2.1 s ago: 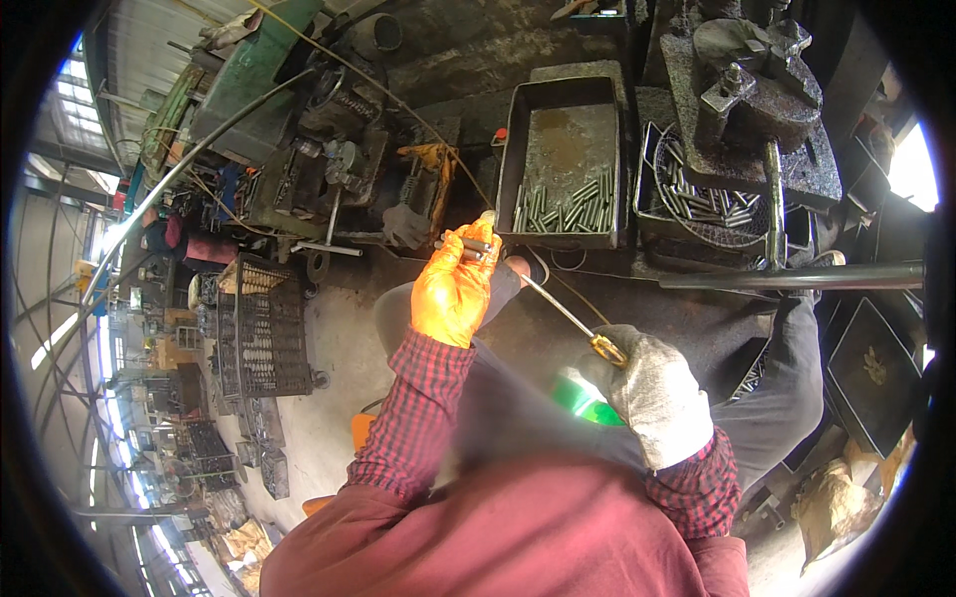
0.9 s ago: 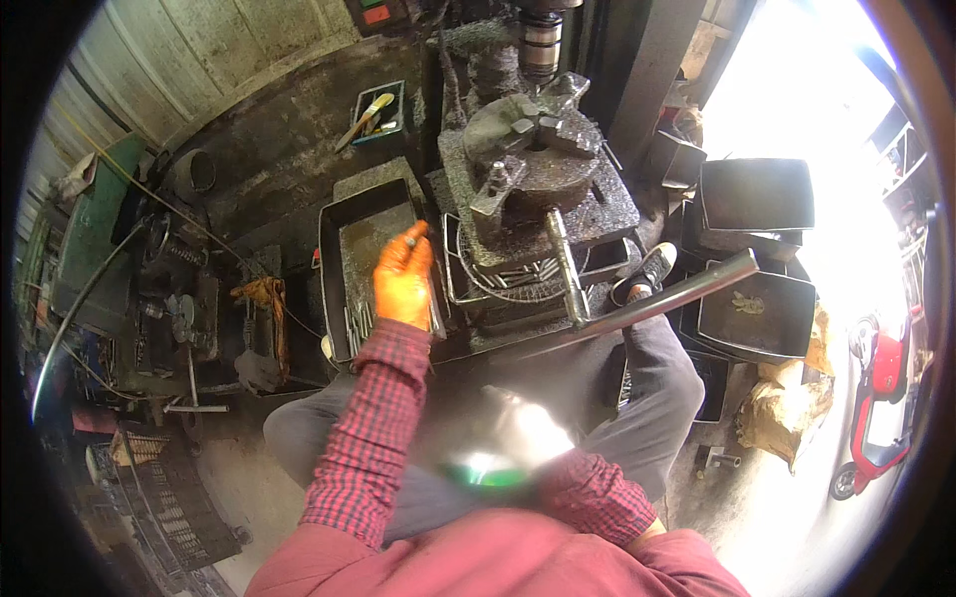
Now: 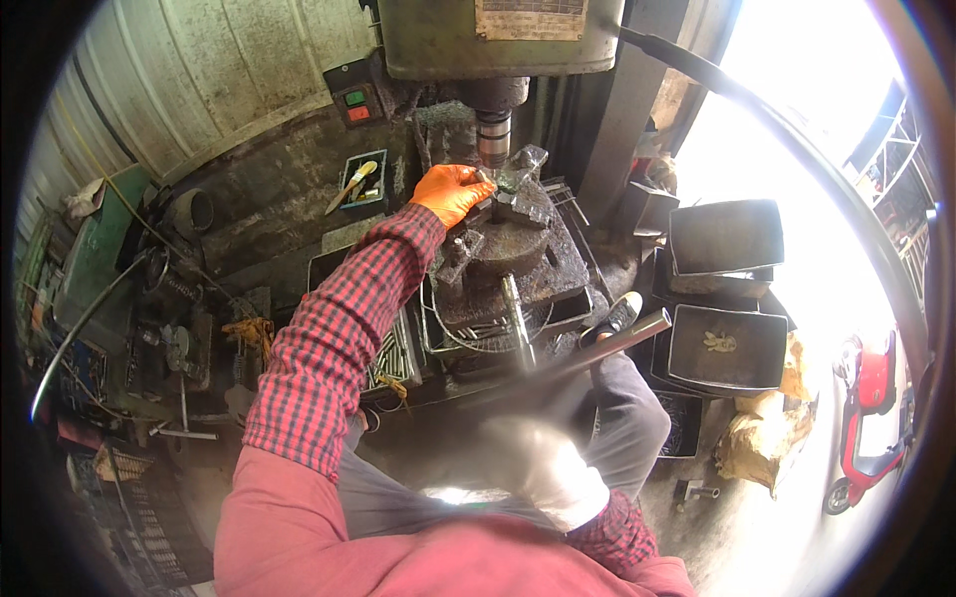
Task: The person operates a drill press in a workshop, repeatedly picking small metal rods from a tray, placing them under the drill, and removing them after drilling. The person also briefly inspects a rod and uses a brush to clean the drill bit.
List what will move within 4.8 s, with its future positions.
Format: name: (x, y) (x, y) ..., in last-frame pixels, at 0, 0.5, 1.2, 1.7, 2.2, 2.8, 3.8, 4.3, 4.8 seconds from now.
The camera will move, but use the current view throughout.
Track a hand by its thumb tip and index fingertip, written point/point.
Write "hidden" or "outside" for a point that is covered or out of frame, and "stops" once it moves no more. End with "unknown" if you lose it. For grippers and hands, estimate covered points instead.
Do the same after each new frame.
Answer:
small wooden-handled brush: (351, 185) (351, 185) (351, 185) (351, 185) (354, 184) (465, 187) (354, 184) stops
long drill press feed lever: (814, 164) (814, 164) (814, 164) (814, 164) (814, 164) (814, 164) (831, 182) (814, 198) (796, 215)
left hand: (491, 191)/(485, 187) (503, 198)/(495, 189) (504, 198)/(496, 189) (496, 197)/(485, 174) (340, 203)/(333, 192) (417, 197)/(421, 190) (331, 277)/(323, 265) (342, 265)/(317, 238) (349, 265)/(348, 251)
right hand: (485, 474)/(487, 427) (572, 354)/(569, 333) (521, 360)/(537, 334) (590, 351)/(604, 316) (589, 324)/(625, 346) (594, 332)/(647, 306) (891, 420)/(901, 398) unknown

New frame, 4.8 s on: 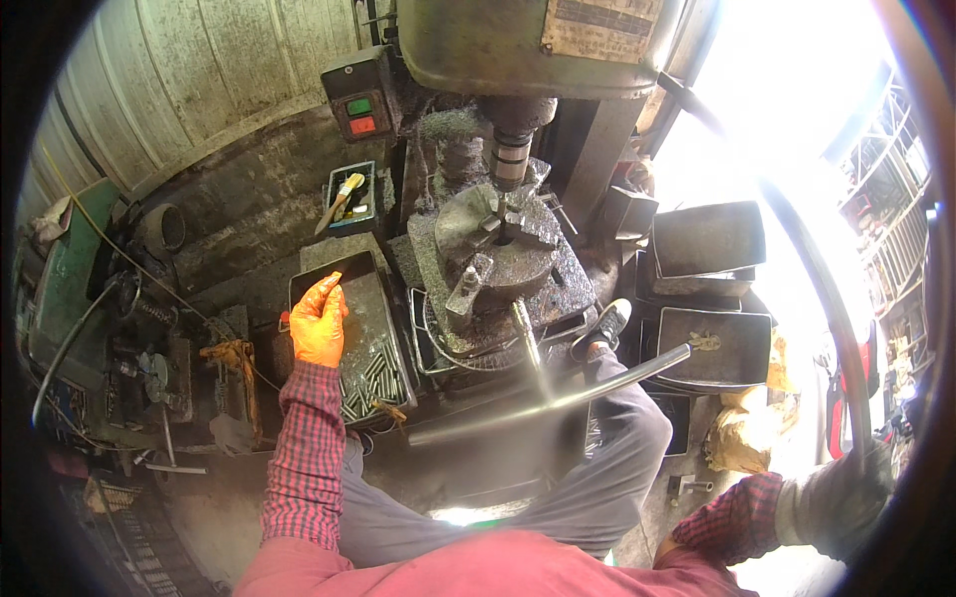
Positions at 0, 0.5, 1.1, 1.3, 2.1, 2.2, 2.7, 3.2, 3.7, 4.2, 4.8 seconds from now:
long drill press feed lever: (814, 244) (799, 259) (793, 263) (791, 262) (776, 271) (776, 272) (805, 296) (861, 365) (862, 351) (835, 303) (837, 277)
left hand: (339, 290)/(337, 274) (343, 292)/(345, 276) (338, 297)/(340, 282) (336, 298)/(338, 283) (336, 298)/(337, 284) (335, 298)/(336, 284) (327, 287)/(330, 274) (316, 280)/(319, 268) (318, 280)/(323, 269) (324, 284)/(326, 271) (326, 284)/(327, 269)

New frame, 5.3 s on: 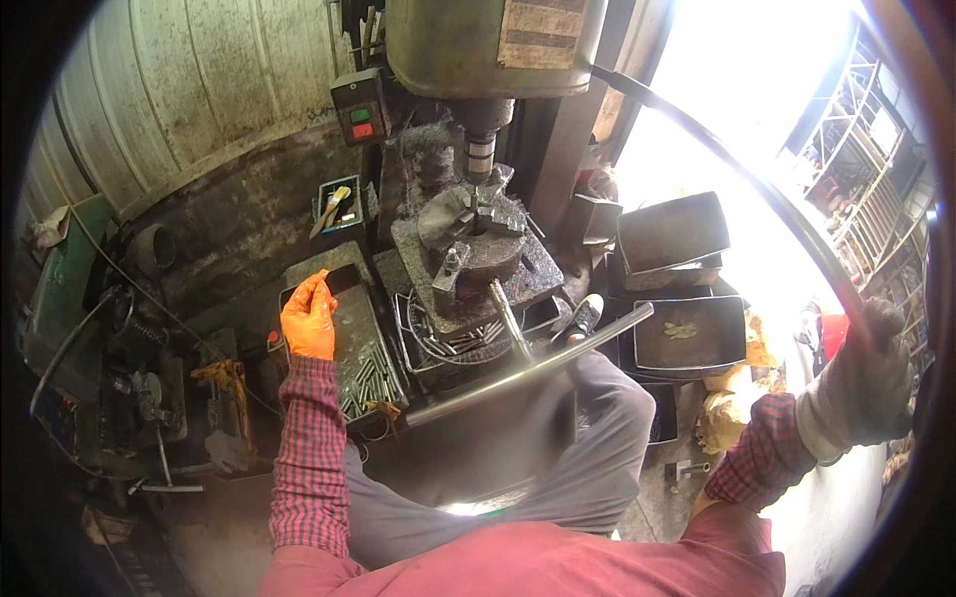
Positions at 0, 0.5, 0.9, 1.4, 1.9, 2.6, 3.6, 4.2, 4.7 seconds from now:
small metal rod: (475, 212) (475, 212) (475, 212) (475, 212) (467, 203) (425, 186) (462, 201) stops
steel T-handle chuck key: (532, 369) (532, 369) (525, 373) (542, 342) (534, 365) (526, 372) stops
long drill press feed lever: (769, 194) (762, 164) stops
left hand: (323, 285)/(323, 271) (420, 367)/(400, 321) (466, 411)/(469, 390) (477, 328)/(463, 298) (474, 213)/(460, 210) (424, 182)/(426, 177) (461, 201)/(457, 202) (468, 210)/(464, 208) (473, 208)/(469, 205)
right hand: (884, 307)/(893, 330) (822, 315)/(808, 269) (663, 266)/(628, 276) (623, 277)/(576, 267) (443, 428)/(438, 358) (558, 430)/(544, 399) (583, 426)/(577, 398) (472, 426)/(463, 380) (502, 368)/(483, 357)

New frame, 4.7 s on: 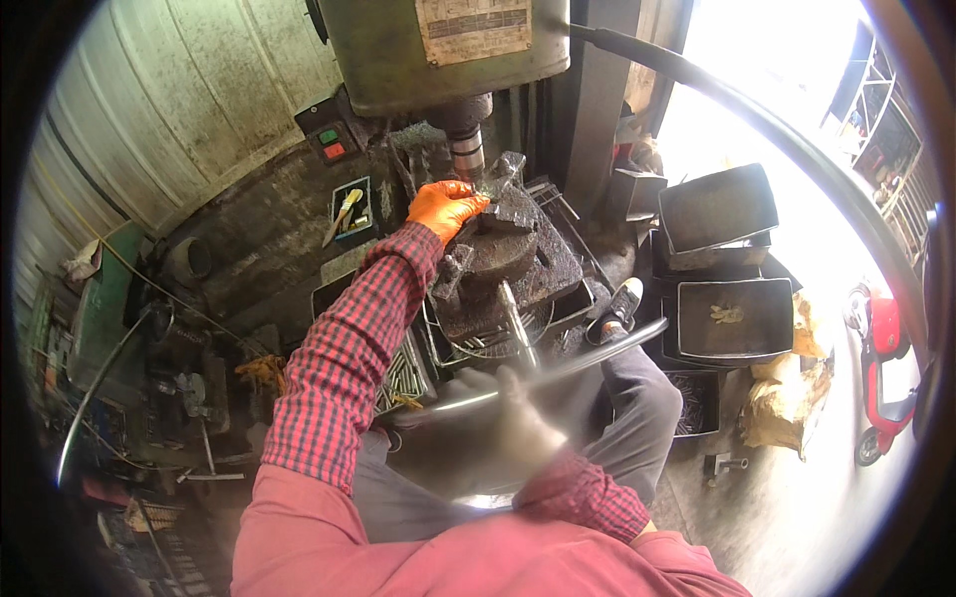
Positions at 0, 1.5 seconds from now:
left hand: (484, 202)/(480, 199) (338, 229)/(330, 221)
right hand: (505, 376)/(490, 362) (632, 304)/(648, 319)

